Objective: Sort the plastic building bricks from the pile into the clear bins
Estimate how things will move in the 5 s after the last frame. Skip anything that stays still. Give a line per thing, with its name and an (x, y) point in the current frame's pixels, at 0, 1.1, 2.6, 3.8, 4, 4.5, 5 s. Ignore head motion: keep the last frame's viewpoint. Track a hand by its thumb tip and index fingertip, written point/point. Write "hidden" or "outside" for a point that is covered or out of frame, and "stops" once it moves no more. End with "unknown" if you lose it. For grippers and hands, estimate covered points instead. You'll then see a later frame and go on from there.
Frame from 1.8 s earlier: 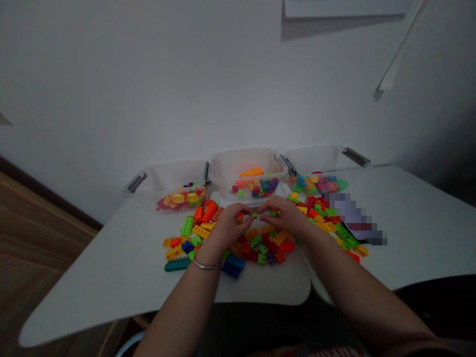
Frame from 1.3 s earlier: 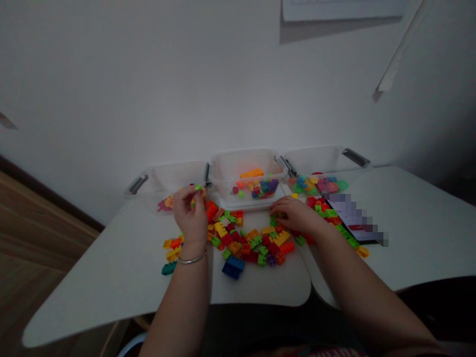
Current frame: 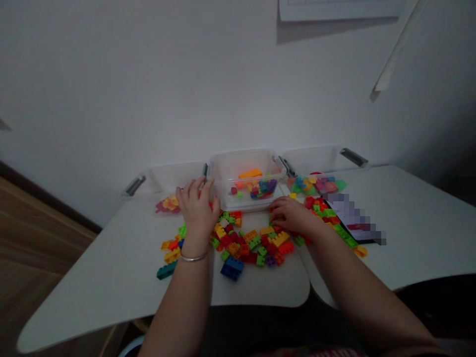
long teal brick: (167, 270) (167, 270) (159, 277) (162, 274) stops
small green brick: hidden (265, 213) (188, 185) hidden hidden hidden hidden
left hand: (214, 196)/(214, 181) (245, 215)/(250, 211) (185, 190)/(185, 188) (237, 221)/(239, 221) (237, 227)/(239, 225) stops
right hand: (274, 222)/(270, 223) (267, 217)/(261, 210) (257, 218)/(252, 216) (255, 228)/(252, 232) (257, 224)/(254, 226) stops

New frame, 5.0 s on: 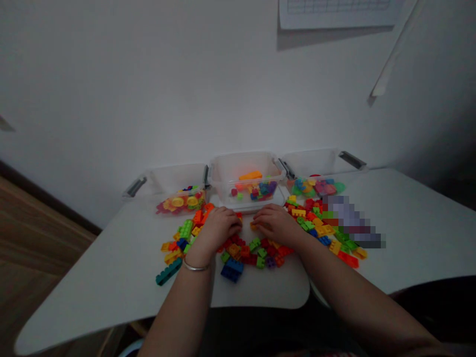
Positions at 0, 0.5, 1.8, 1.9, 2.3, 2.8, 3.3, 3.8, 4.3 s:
left hand: (240, 228)/(241, 227) (191, 195)/(193, 193) (200, 194)/(197, 186) (202, 196)/(201, 187) (213, 201)/(218, 196) (216, 203)/(221, 200) (219, 204)/(224, 201) (219, 204)/(225, 202) (221, 205)/(228, 203)
right hand: (258, 225)/(252, 226) (258, 225)/(253, 225) (251, 243)/(246, 245) (253, 239)/(247, 240) (256, 225)/(251, 223) (240, 250)/(235, 249) (246, 235)/(242, 235) (243, 242)/(238, 234) (246, 243)/(244, 236)

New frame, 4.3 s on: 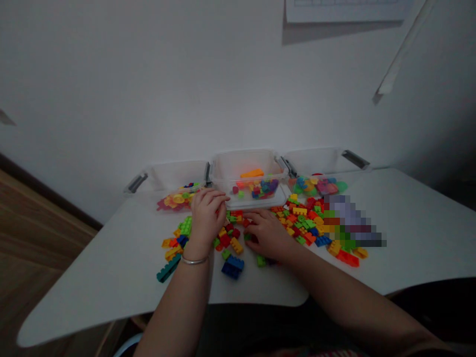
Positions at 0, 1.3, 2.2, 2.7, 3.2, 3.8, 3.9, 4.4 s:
left hand: (223, 202)/(230, 201) (185, 193)/(191, 189) (200, 196)/(196, 183) (215, 199)/(221, 193) (225, 204)/(232, 202) (237, 213)/(241, 211) (242, 216)/(246, 214) (247, 219)/(249, 217)
right hand: (247, 240)/(245, 234) (244, 237)/(235, 234) (248, 228)/(242, 225) (244, 235)/(230, 231) (242, 233)/(236, 231) (250, 222)/(247, 224) stops

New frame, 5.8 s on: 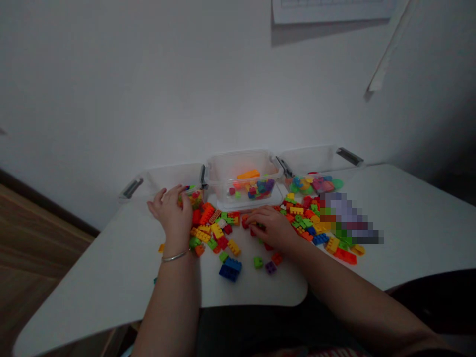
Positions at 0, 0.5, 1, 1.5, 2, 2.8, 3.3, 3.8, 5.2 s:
left hand: (183, 194)/(186, 189) (195, 196)/(197, 188) (205, 199)/(210, 193) (205, 199)/(209, 193) (205, 199)/(211, 195) (210, 201)/(217, 197) (242, 217)/(240, 214) (243, 217)/(237, 211) (194, 193)/(193, 189)
right hand: (251, 226)/(246, 226) (237, 247)/(221, 249) (230, 250)/(219, 247) (225, 253)/(216, 251) (228, 249)/(223, 246) (232, 241)/(230, 242) (246, 220)/(240, 216) (245, 222)/(237, 213) (297, 219)/(298, 217)

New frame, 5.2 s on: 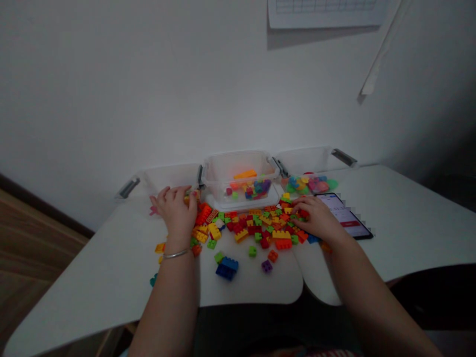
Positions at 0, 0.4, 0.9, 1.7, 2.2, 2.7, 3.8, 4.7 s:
small green brick: hidden hidden hidden (251, 228) (204, 198) hidden hidden hidden
left hand: (192, 193)/(190, 189) (227, 207)/(234, 203) (244, 225)/(252, 223) (248, 229)/(248, 225) (203, 200)/(204, 196) (168, 196)/(172, 189) (197, 195)/(193, 184) (261, 233)/(263, 232)
right hand: (292, 219)/(294, 216) (293, 219)/(292, 214) (290, 213)/(289, 208) (259, 233)/(257, 230) (266, 239)/(264, 238) (271, 240)/(266, 238) (271, 240)/(267, 236) (262, 233)/(261, 232)

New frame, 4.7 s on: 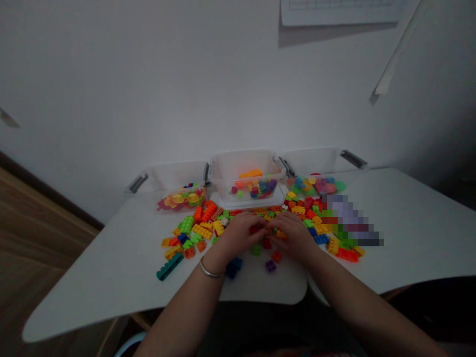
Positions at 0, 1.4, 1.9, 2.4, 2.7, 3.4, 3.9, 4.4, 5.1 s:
long blue brick: (237, 263) (237, 263) (237, 263) (235, 260) (236, 258) (244, 234) stops
dark blue brick: (231, 272) (231, 272) (231, 272) (232, 271) (229, 265) (242, 244) stops
left hand: (267, 232)/(268, 231) (192, 192)/(189, 183) (195, 193)/(194, 182) (229, 271)/(238, 244) (229, 272)/(239, 253) (227, 247)/(238, 230) (230, 240)/(237, 238) (247, 237)/(247, 232) (229, 242)/(233, 233)
right hand: (268, 232)/(266, 231) (270, 232)/(267, 234) (268, 237)/(266, 236) (264, 272)/(257, 249) (261, 249)/(257, 240) (256, 251)/(248, 244) (257, 251)/(246, 245) (257, 244)/(251, 235) (260, 237)/(263, 232)

